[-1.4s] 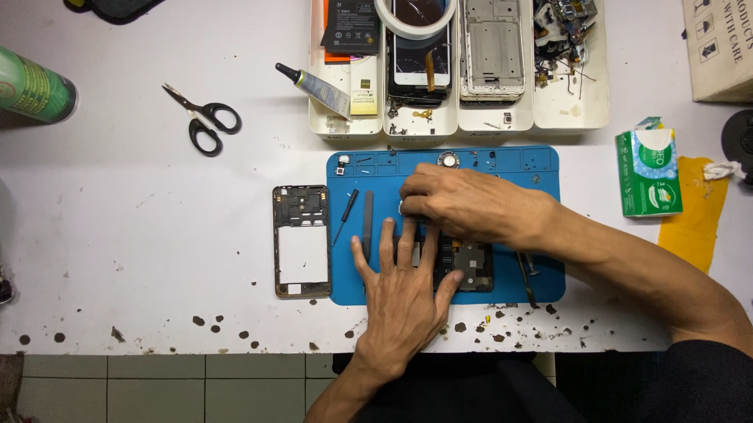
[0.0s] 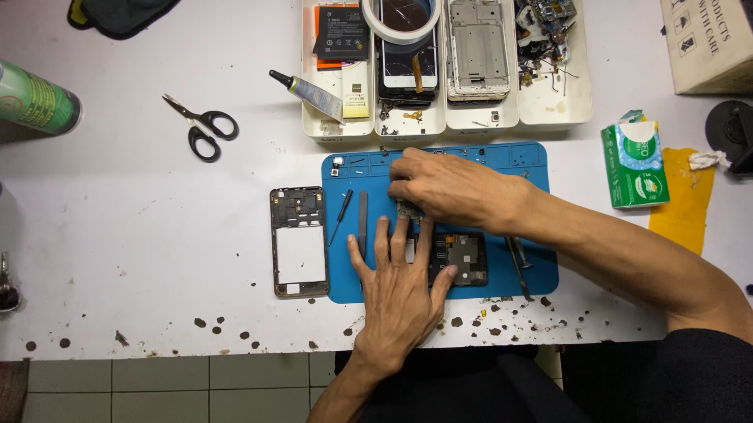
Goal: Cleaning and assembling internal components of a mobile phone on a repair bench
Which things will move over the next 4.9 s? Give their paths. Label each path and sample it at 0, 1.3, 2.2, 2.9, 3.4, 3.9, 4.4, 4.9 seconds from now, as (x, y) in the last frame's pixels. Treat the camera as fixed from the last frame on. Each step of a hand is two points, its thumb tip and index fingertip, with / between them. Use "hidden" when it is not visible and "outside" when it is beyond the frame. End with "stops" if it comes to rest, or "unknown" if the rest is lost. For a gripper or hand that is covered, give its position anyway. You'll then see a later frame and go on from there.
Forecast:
green phone circuit board: (409, 209) (409, 209) (409, 209) (423, 206) (404, 194) (421, 201) stops
small crumpled white tissue: hidden (415, 177) (510, 174) (518, 164) (507, 170) (488, 188) (438, 188) (433, 183)
left hand: (455, 268)/(430, 218) (456, 268)/(432, 220) (390, 204)/(380, 187) (424, 216)/(437, 171) (419, 188)/(409, 160) (429, 195)/(433, 168) (415, 209)/(416, 188) (415, 208)/(417, 185)
right hand: (416, 192)/(412, 201) (417, 179)/(415, 171) (515, 184)/(507, 162) (520, 172)/(521, 141) (511, 178)/(507, 158) (493, 191)/(486, 174) (443, 186)/(437, 179) (441, 190)/(436, 188)

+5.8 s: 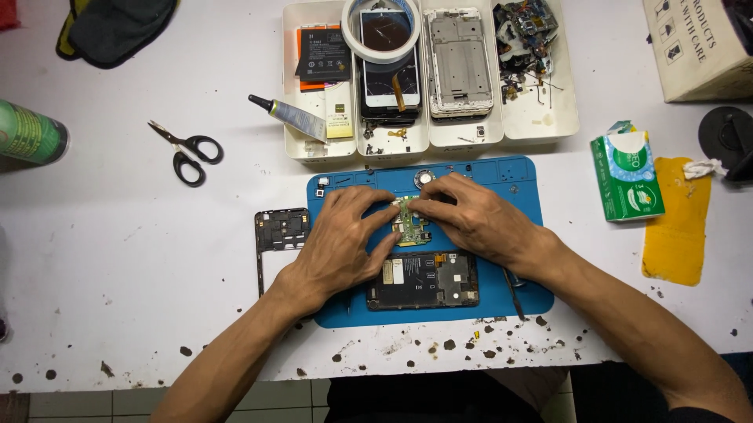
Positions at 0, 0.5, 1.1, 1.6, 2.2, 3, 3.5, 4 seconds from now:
small crumpled white tissue: (413, 215) (407, 218) (407, 218) (415, 213) (428, 211) (442, 201) (453, 185) (407, 216)
left hand: (396, 231)/(401, 208) (392, 239)/(401, 209) (395, 238)/(401, 209) (393, 236)/(401, 209) (394, 222)/(406, 199) (439, 208)/(452, 198) (405, 201)/(422, 162) (377, 248)/(401, 237)
right hand: (429, 209)/(410, 209) (424, 225)/(409, 225) (423, 229)/(410, 229) (422, 218)/(414, 211) (436, 208)/(427, 192) (446, 204)/(446, 182) (455, 191)/(449, 168) (423, 223)/(407, 221)

